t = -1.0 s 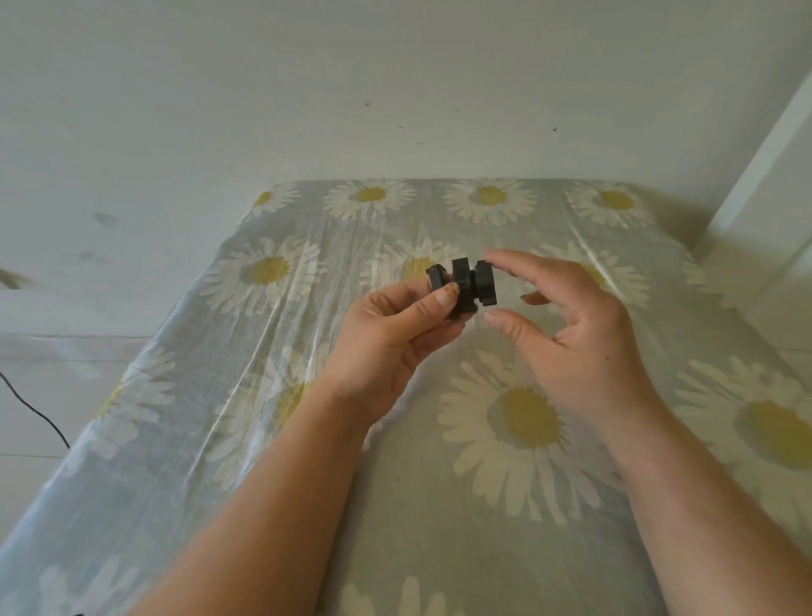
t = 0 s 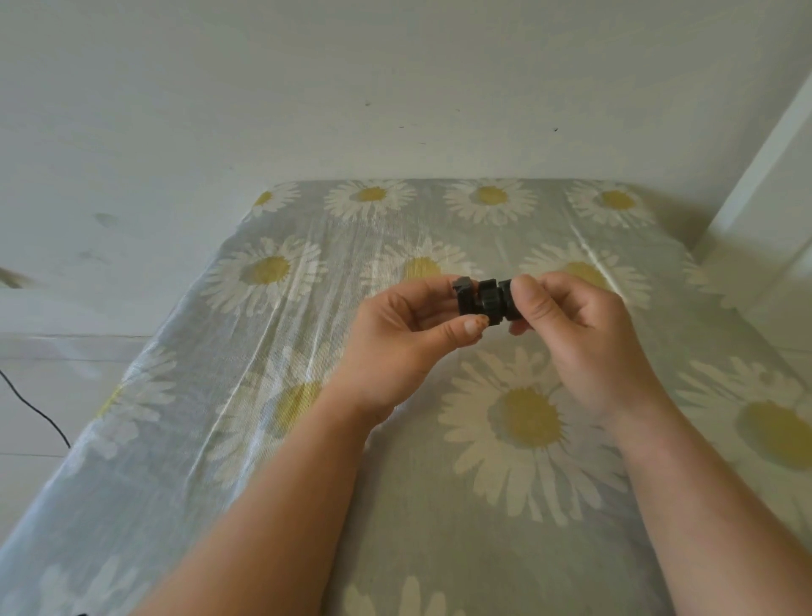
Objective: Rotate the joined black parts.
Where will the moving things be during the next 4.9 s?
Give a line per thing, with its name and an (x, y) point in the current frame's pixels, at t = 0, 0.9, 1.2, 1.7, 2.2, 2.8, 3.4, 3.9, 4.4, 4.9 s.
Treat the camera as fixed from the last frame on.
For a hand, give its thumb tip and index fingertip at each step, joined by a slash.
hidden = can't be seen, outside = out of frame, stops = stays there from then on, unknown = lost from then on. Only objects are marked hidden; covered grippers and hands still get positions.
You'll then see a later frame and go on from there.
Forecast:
joined black plastic parts: (487, 300) (470, 295) (475, 300) (487, 312) (463, 306) (476, 305) (475, 298) (471, 299) (482, 302) (459, 294)
left hand: (479, 330)/(479, 285) (465, 314)/(471, 292) (476, 322)/(470, 291) (488, 335)/(479, 295) (454, 307)/(466, 315) (471, 322)/(472, 297) (476, 319)/(466, 288) (468, 313)/(469, 292) (488, 324)/(473, 287) (458, 309)/(465, 296)
right hand: (520, 277)/(503, 309) (485, 306)/(490, 264) (494, 301)/(496, 278) (510, 286)/(499, 313) (473, 325)/(476, 262) (496, 295)/(488, 263) (506, 281)/(504, 236) (489, 298)/(485, 273) (514, 280)/(499, 302) (501, 285)/(498, 252)

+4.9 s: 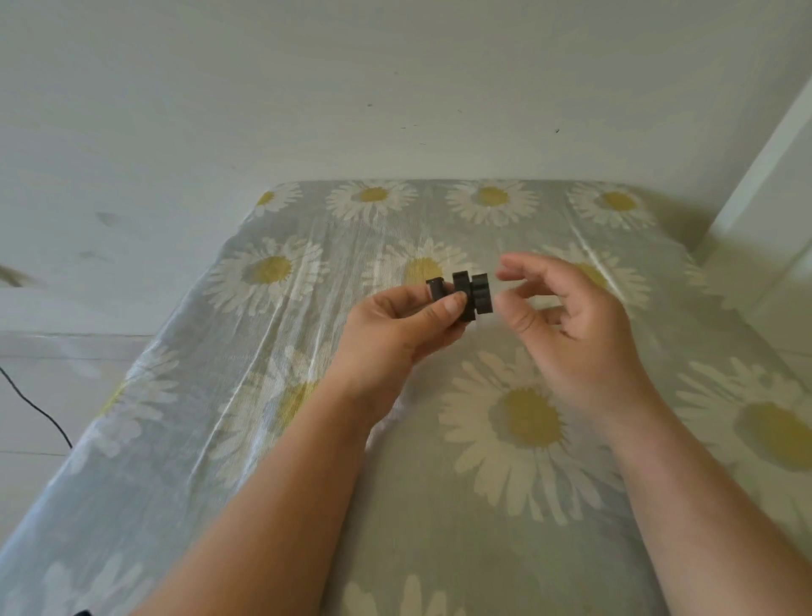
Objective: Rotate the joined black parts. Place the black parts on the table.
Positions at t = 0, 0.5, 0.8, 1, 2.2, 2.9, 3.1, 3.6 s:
joined black plastic parts: (461, 295) (472, 302) (476, 303) (474, 299) (478, 307) (476, 318) (476, 329) (470, 341)
left hand: (459, 309)/(466, 297) (466, 318)/(471, 293) (474, 318)/(479, 289) (475, 317)/(481, 289) (475, 324)/(483, 303) (474, 332)/(477, 313) (484, 351)/(471, 327) (482, 364)/(462, 333)
right hand: (503, 286)/(500, 253) (495, 296)/(490, 277) (498, 289)/(490, 282) (495, 290)/(493, 274) (480, 317)/(480, 287) (480, 325)/(474, 293) (476, 337)/(462, 286) (468, 366)/(460, 297)

